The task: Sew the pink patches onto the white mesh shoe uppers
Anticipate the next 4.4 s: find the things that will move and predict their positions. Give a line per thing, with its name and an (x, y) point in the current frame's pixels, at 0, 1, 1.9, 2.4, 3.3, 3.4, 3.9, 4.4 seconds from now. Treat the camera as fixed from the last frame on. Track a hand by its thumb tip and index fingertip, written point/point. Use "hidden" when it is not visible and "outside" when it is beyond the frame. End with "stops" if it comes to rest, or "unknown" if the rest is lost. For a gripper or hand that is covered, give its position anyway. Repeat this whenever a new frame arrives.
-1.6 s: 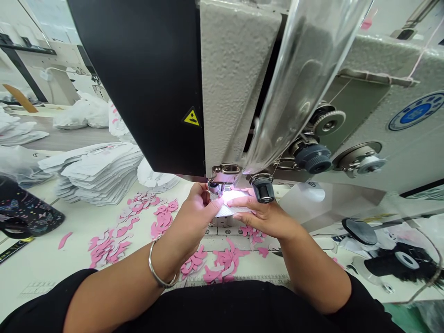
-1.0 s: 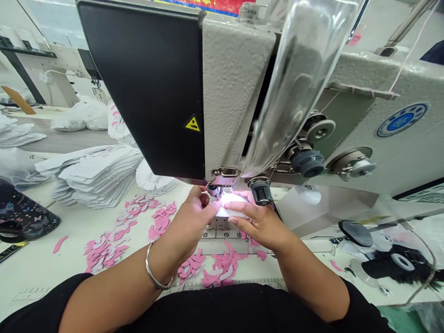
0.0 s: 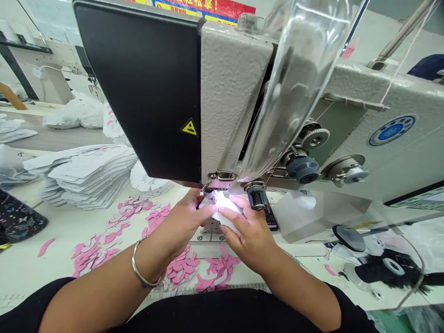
white mesh shoe upper: (226, 210) (227, 206) (211, 214) (214, 220) (210, 220) stops
left hand: (217, 204)/(218, 195) (216, 197)/(214, 197) (202, 223)/(202, 206) (201, 242)/(205, 239) (136, 215)/(136, 217) (139, 217)/(140, 220) (132, 209)/(137, 207) (144, 207)/(146, 212)
right hand: (224, 225)/(220, 209) (223, 220)/(220, 206) (230, 225)/(213, 221) (224, 222)/(218, 208) (228, 223)/(219, 217) stops

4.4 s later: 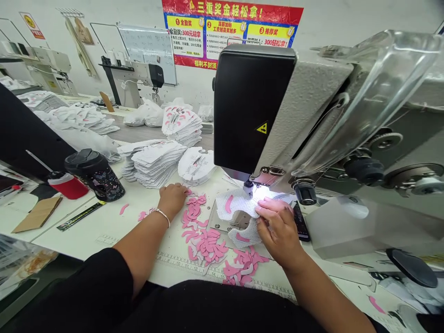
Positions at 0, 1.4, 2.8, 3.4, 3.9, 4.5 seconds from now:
white mesh shoe upper: (246, 209) (258, 205) (253, 209) (251, 211) (254, 207) (254, 208)
pink patch: hidden (244, 227) (250, 202) (250, 204) (254, 201) (255, 201)
left hand: (187, 192)/(187, 196) (246, 232)/(241, 228) (251, 199)/(245, 202) (251, 201)/(245, 196) (258, 195)/(250, 193) (256, 196)/(250, 188)
right hand: (262, 217)/(255, 210) (254, 234)/(246, 250) (262, 214)/(254, 206) (264, 216)/(256, 211) (268, 211)/(258, 208) (269, 210)/(259, 207)

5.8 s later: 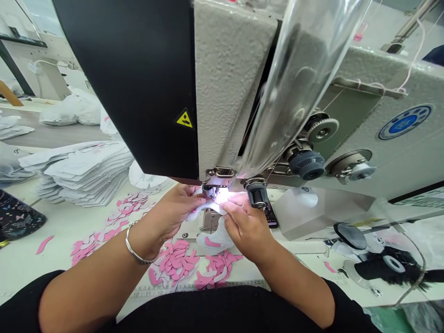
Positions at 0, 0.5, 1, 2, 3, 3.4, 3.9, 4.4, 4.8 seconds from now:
white mesh shoe upper: (216, 211) (215, 214) (216, 214) (214, 214) (213, 224) (214, 226) (211, 226) (210, 224) (209, 224)
left hand: (214, 198)/(209, 199) (207, 200)/(202, 210) (204, 198)/(204, 203) (205, 206)/(203, 213) (217, 202)/(215, 207) (218, 202)/(220, 203) (217, 200)/(215, 202) (218, 194)/(216, 193) (211, 195)/(208, 202)
right hand: (228, 212)/(220, 207) (225, 216)/(217, 205) (229, 212)/(218, 203) (233, 210)/(221, 205) (223, 222)/(216, 205) (228, 218)/(219, 205) (224, 218)/(216, 203) (223, 213)/(220, 206) (224, 212)/(220, 204)

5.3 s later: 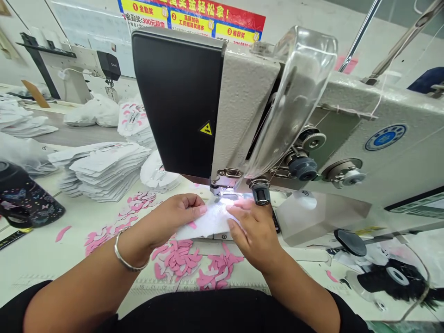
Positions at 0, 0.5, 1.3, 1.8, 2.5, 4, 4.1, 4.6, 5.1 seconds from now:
white mesh shoe upper: (215, 216) (213, 212) (213, 212) (227, 207) (219, 212) stops
pink patch: hidden hidden hidden (214, 230) (215, 203) (219, 208) (219, 209) (222, 206) (222, 206)
left hand: (210, 206)/(203, 214) (175, 191)/(173, 196) (168, 196)/(170, 194) (216, 234)/(211, 225) (218, 204)/(212, 208) unknown
right hand: (231, 219)/(228, 207) (236, 215)/(230, 205) (236, 219)/(230, 211) (224, 236)/(223, 241) (229, 221)/(227, 208) (233, 220)/(223, 215) (234, 219)/(224, 216) (233, 215)/(224, 211) (235, 214)/(224, 211)

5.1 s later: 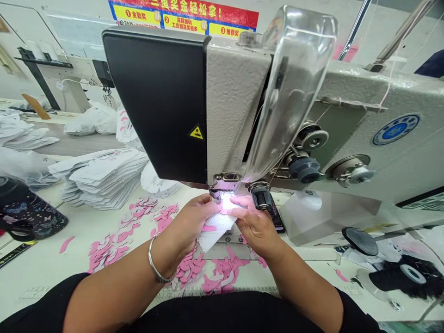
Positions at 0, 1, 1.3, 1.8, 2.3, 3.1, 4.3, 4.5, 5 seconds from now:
white mesh shoe upper: (220, 219) (222, 220) (221, 219) (217, 215) (217, 206) (222, 204) (216, 201) (213, 220) (215, 230)
left hand: (225, 206)/(225, 204) (226, 208)/(225, 207) (224, 206)/(221, 207) (217, 204)/(210, 208) (209, 204)/(204, 207) (212, 199)/(206, 205) (203, 196)/(199, 202) (207, 234)/(207, 232) (204, 295)/(220, 266)
right hand: (237, 217)/(226, 215) (239, 213)/(231, 217) (238, 212)/(230, 216) (236, 214)/(228, 212) (231, 219)/(225, 208) (228, 225)/(221, 207) (227, 218)/(225, 206) (234, 218)/(229, 217) (236, 219)/(227, 209)

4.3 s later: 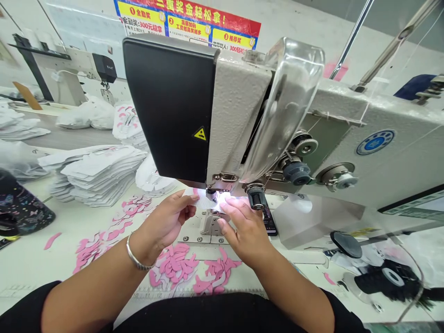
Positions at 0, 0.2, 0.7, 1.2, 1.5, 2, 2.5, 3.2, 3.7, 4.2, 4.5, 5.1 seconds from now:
white mesh shoe upper: (212, 201) (208, 220) (209, 229) (210, 233) (208, 236) (207, 234) (206, 234) (217, 218) (217, 218) (209, 234) (209, 232) (207, 239)
pink patch: hidden hidden hidden hidden hidden hidden hidden (206, 249) (191, 244) (196, 216) (202, 210) (215, 211)
left hand: (200, 196)/(195, 201) (202, 233)/(202, 232) (197, 294)/(213, 266) (189, 260)/(192, 265) (175, 258)/(178, 261) (108, 241)/(109, 241) (117, 244)/(113, 245) (203, 246)/(204, 252) (198, 237)/(184, 258) (199, 217)/(191, 221) (204, 213)/(199, 214) (214, 211)/(209, 212)
right hand: (222, 219)/(221, 206) (229, 218)/(224, 218) (231, 220)/(222, 210) (228, 222)/(221, 217) (228, 223)/(220, 212) (225, 223)/(220, 214) (225, 223)/(219, 215) (206, 254)/(209, 252) (211, 249)/(212, 258) (231, 220)/(223, 213) (228, 221)/(221, 215) (226, 226)/(219, 224)

